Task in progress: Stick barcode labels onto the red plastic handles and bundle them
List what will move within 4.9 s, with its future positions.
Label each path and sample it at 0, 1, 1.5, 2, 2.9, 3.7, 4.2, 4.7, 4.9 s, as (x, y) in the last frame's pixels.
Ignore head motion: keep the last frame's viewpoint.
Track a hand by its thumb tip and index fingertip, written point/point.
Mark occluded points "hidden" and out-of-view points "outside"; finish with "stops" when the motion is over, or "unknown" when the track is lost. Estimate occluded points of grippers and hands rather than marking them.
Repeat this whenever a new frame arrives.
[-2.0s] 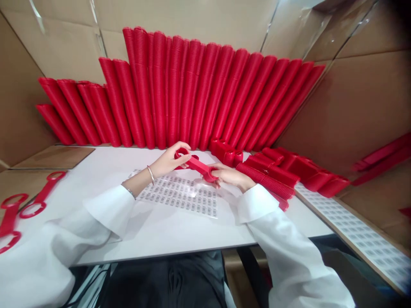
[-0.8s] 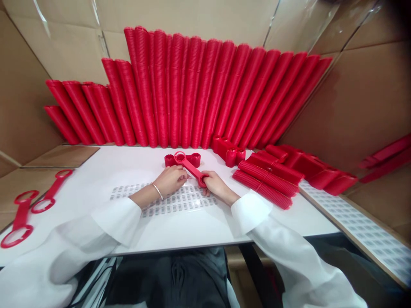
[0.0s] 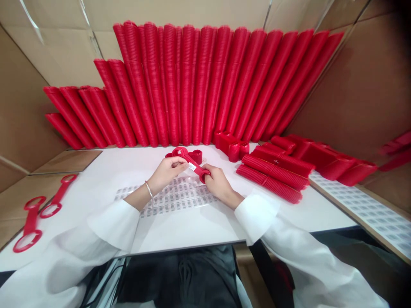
bunch of red plastic handles: (193, 165) (191, 165) (191, 163) (194, 175) (194, 179) stops
left hand: (191, 165)/(190, 167) (193, 165)/(185, 160) (172, 153)/(176, 146) (183, 179)/(186, 177) (184, 181)/(185, 183) (191, 168)/(189, 171) (191, 168)/(190, 170) (190, 168)/(188, 169) (192, 166)/(187, 160)

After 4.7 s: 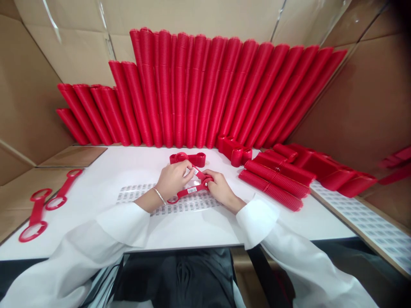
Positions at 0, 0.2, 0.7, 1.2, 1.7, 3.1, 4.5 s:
left hand: (194, 169)/(191, 171) (196, 168)/(191, 162) (179, 158)/(184, 151) (182, 174)/(180, 176) (181, 183)/(183, 186) (192, 169)/(193, 173) (179, 182)/(181, 184)

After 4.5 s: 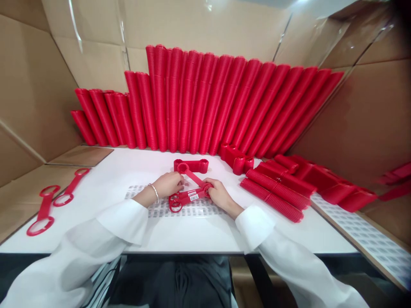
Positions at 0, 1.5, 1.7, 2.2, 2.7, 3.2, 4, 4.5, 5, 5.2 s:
left hand: (182, 186)/(183, 189) (194, 176)/(192, 178) (194, 175)/(193, 178) (194, 169)/(188, 160) (191, 166)/(186, 158) (182, 171)/(182, 173) (189, 175)/(188, 178) (194, 174)/(193, 176) stops

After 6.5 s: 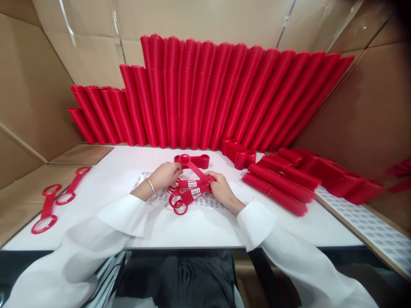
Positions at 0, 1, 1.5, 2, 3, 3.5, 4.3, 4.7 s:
left hand: (181, 171)/(180, 175) (194, 171)/(194, 173) (194, 170)/(194, 174) (199, 171)/(193, 160) (180, 171)/(177, 176) (177, 179)/(179, 179) (193, 170)/(192, 173) (193, 170)/(192, 174)

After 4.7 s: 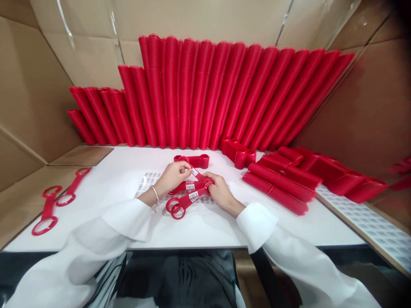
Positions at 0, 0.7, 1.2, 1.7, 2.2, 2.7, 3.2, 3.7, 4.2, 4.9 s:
left hand: (193, 170)/(192, 174) (181, 160)/(184, 154) (176, 174)/(178, 175) (183, 173)/(181, 175) (192, 171)/(191, 173) (195, 172)/(191, 170) (184, 161)/(185, 158) (175, 170)/(175, 172) (177, 173)/(175, 175) (192, 172)/(192, 174)

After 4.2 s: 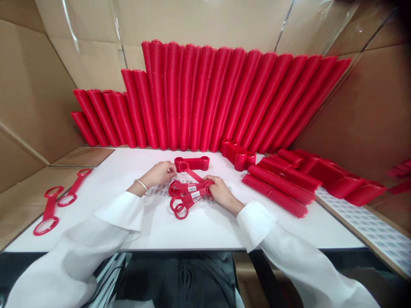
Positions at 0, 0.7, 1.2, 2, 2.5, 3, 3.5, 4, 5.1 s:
bunch of red plastic handles: (191, 190) (190, 190) (190, 190) (191, 189) (186, 201) (188, 201) (188, 197) (194, 143) (187, 155)
left hand: (177, 174)/(175, 177) (192, 174)/(192, 176) (194, 173)/(192, 176) (190, 164)/(189, 158) (178, 186)/(177, 186) (187, 208)/(182, 203) (188, 196)/(184, 202) (188, 143)/(186, 145) (182, 168)/(181, 167)
right hand: (211, 191)/(202, 187) (210, 192)/(199, 185) (210, 192)/(198, 183) (211, 191)/(197, 182) (209, 195)/(197, 190) (206, 201)/(196, 198) (192, 200)/(193, 201) (206, 148)/(206, 150) (195, 170)/(197, 169)

